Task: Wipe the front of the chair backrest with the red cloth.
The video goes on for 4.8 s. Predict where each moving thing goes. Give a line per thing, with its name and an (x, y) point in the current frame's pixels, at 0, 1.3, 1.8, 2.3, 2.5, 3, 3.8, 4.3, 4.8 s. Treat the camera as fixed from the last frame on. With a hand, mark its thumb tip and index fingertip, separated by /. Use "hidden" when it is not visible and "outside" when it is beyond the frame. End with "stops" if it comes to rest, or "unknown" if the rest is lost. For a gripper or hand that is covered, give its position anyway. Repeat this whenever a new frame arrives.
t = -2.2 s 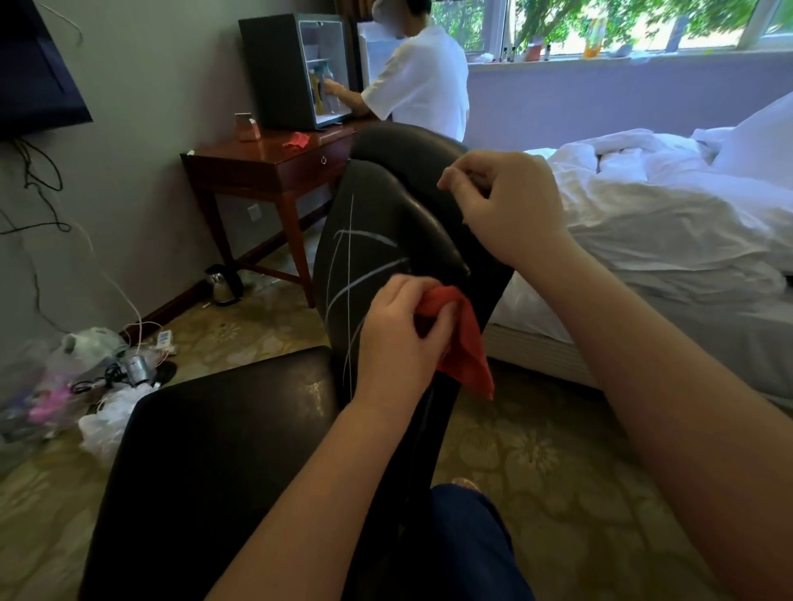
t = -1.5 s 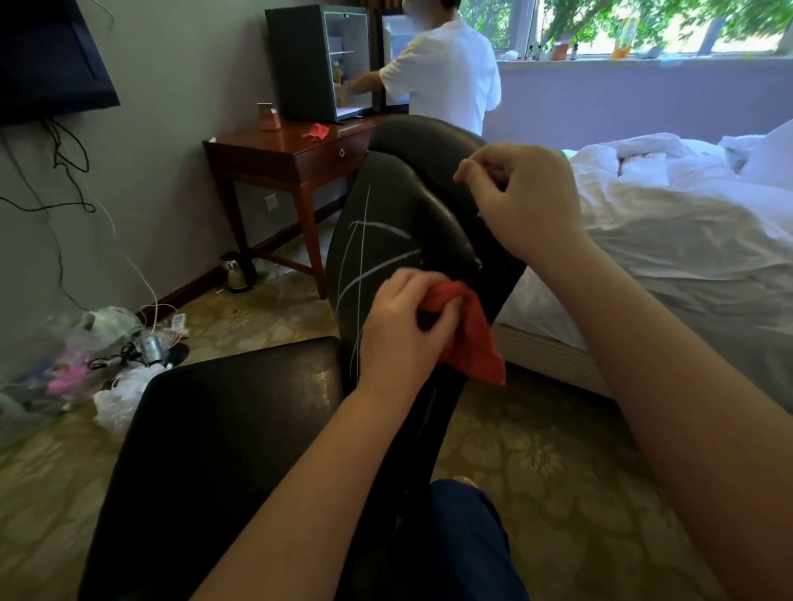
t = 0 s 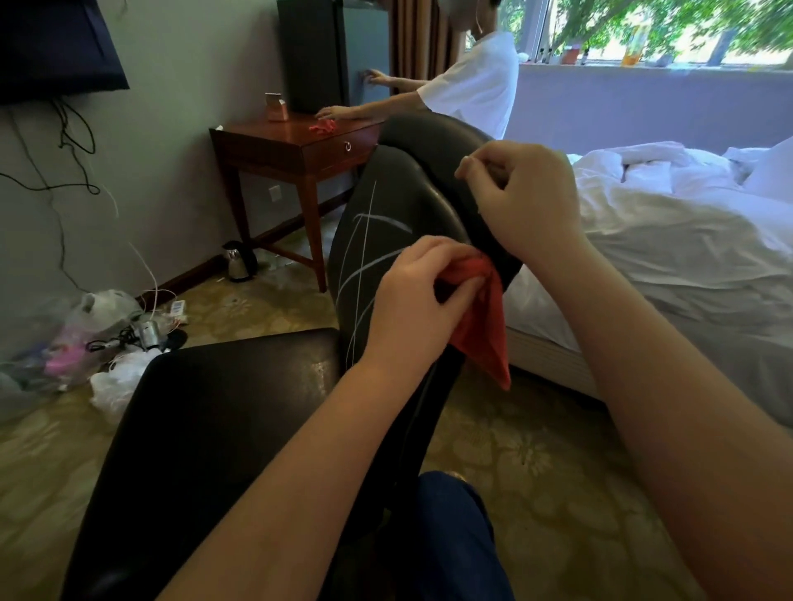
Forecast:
red cloth: (481, 312) (481, 299) (447, 323) (398, 370) (439, 338) (393, 385) (420, 367) (387, 389) (423, 362)
left hand: (474, 279)/(477, 252) (471, 270)/(478, 243) (435, 294)/(447, 271) (391, 357)/(403, 336) (431, 302)/(439, 284) (385, 360)/(396, 349) (412, 334)/(418, 316) (383, 384)/(382, 361) (416, 357)/(420, 326)
right hand: (465, 154)/(457, 169) (464, 156)/(455, 169) (464, 156)/(454, 168) (467, 152)/(456, 164) (465, 156)/(457, 169) (466, 153)/(457, 166) (464, 154)/(454, 167) (467, 149)/(457, 161) (461, 181)/(460, 194)

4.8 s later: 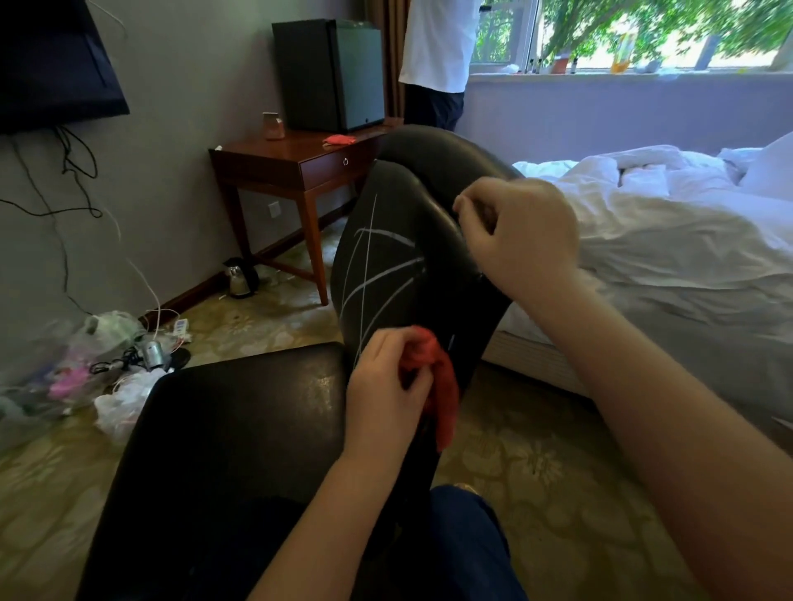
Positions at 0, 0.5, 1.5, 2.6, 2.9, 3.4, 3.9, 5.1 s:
red cloth: (432, 375) (431, 375) (381, 432) (403, 404) (403, 403) (379, 452) (388, 428) (411, 400)
left hand: (425, 370)/(428, 339) (418, 343)/(420, 328) (370, 418)/(375, 403) (403, 422)/(395, 372) (405, 388)/(396, 371) (374, 432)/(372, 420) (382, 420)/(381, 400) (404, 377)/(403, 359)
right hand: (464, 194)/(463, 207) (467, 344)/(462, 346) (464, 511)/(466, 511) (473, 530)/(472, 527) stops

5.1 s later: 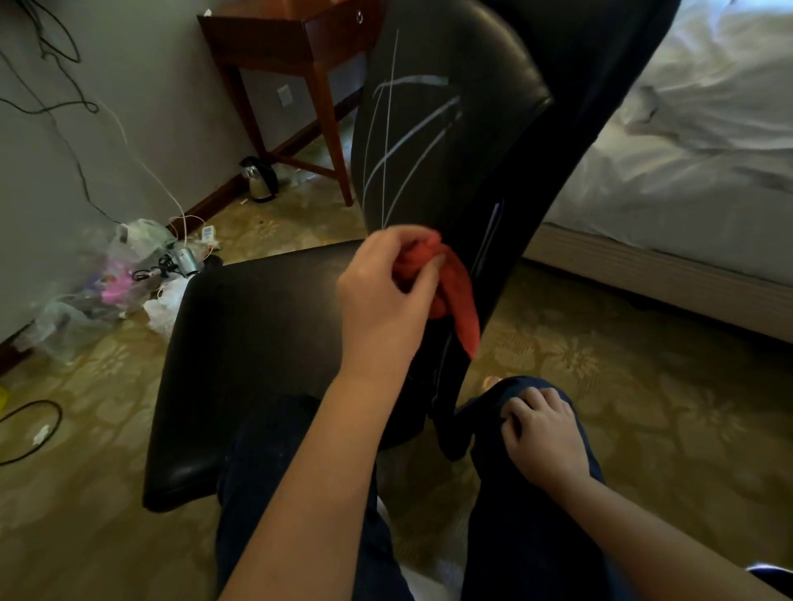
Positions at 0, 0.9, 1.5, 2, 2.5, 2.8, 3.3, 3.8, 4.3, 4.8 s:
red cloth: (445, 285) (393, 365) (400, 372) (405, 345) (407, 387) (424, 406) (402, 379) (431, 407) (407, 395) (426, 404)
left hand: (436, 259)/(435, 235) (391, 362)/(389, 345) (394, 366)/(390, 350) (399, 336)/(394, 317) (399, 379)/(395, 372) (417, 393)/(411, 388) (397, 370)/(382, 354) (429, 397)/(420, 392) (401, 381)/(392, 374) (423, 392)/(414, 388)

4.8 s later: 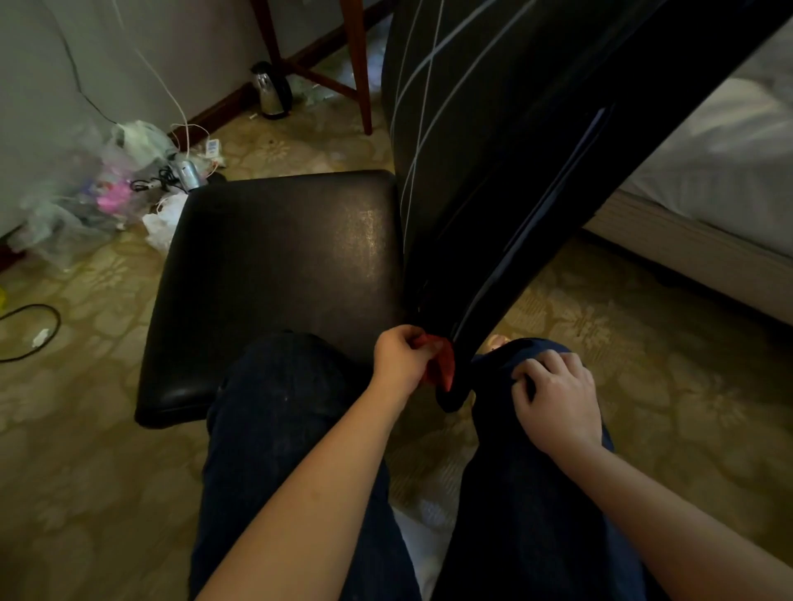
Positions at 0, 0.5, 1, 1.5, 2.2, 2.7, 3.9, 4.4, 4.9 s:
red cloth: (437, 356) (437, 357) (433, 272) (426, 284) (430, 322) (432, 335) (417, 329) (481, 233) (537, 178)
left hand: (436, 342)/(426, 337) (435, 347)/(426, 338) (436, 252)/(425, 239) (428, 264)/(415, 265) (411, 301)/(405, 312) (419, 317)/(417, 327) (409, 317)/(406, 315) (476, 203)/(457, 204) (542, 134)/(514, 123)

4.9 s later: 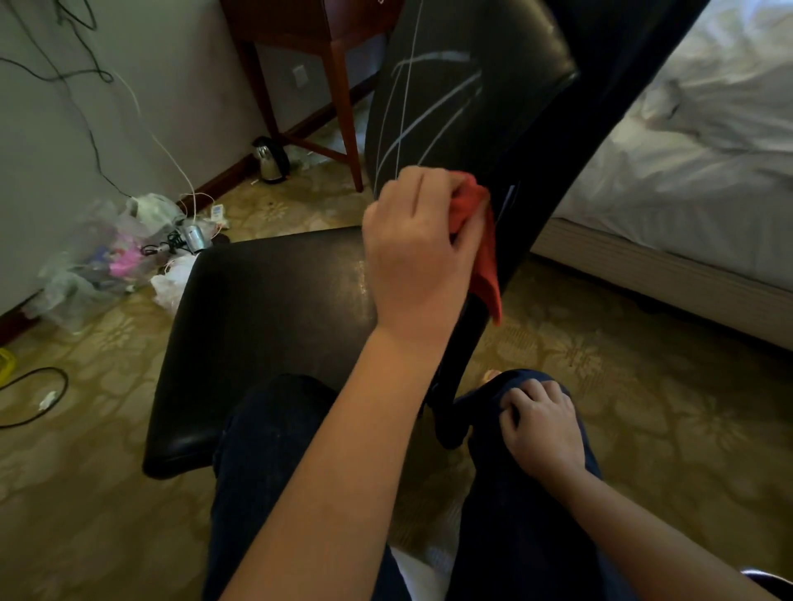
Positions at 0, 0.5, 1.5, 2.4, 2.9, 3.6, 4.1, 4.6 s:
red cloth: (476, 235) (400, 344) (424, 313) (436, 397) (429, 389) (442, 416) (439, 410) (448, 418)
left hand: (474, 204)/(454, 197) (398, 322)/(394, 328) (412, 299)/(406, 301) (430, 396)/(428, 376) (426, 397)/(420, 375) (429, 404)/(433, 405) (427, 404)/(429, 386) (435, 402)/(435, 388)

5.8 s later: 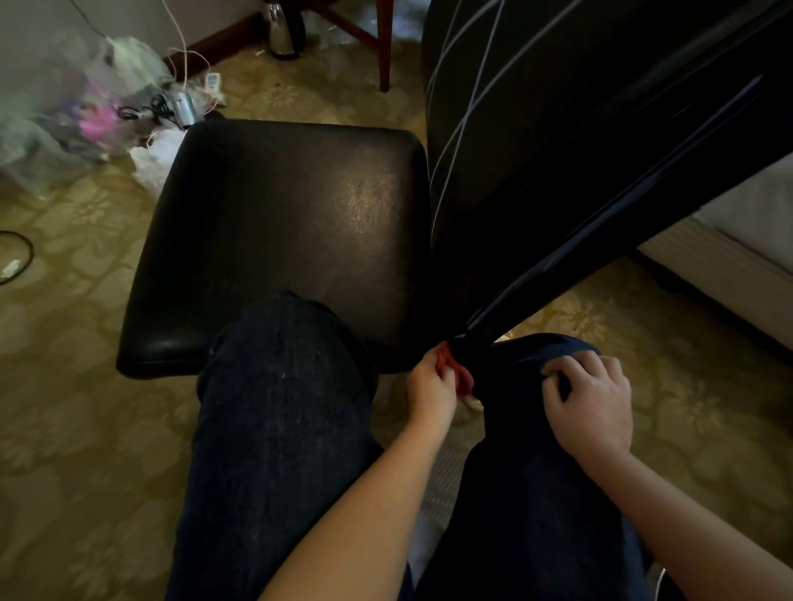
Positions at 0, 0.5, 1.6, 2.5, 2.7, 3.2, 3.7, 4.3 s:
red cloth: (454, 368) (458, 361) (450, 364) (438, 362) (402, 344) (433, 360) (468, 359) (472, 353)
left hand: (446, 365)/(451, 349) (455, 362)/(450, 335) (436, 360)/(431, 331) (434, 367)/(427, 340) (397, 378)/(397, 345) (437, 376)/(438, 356) (458, 353)/(460, 338) (464, 351)/(464, 320)

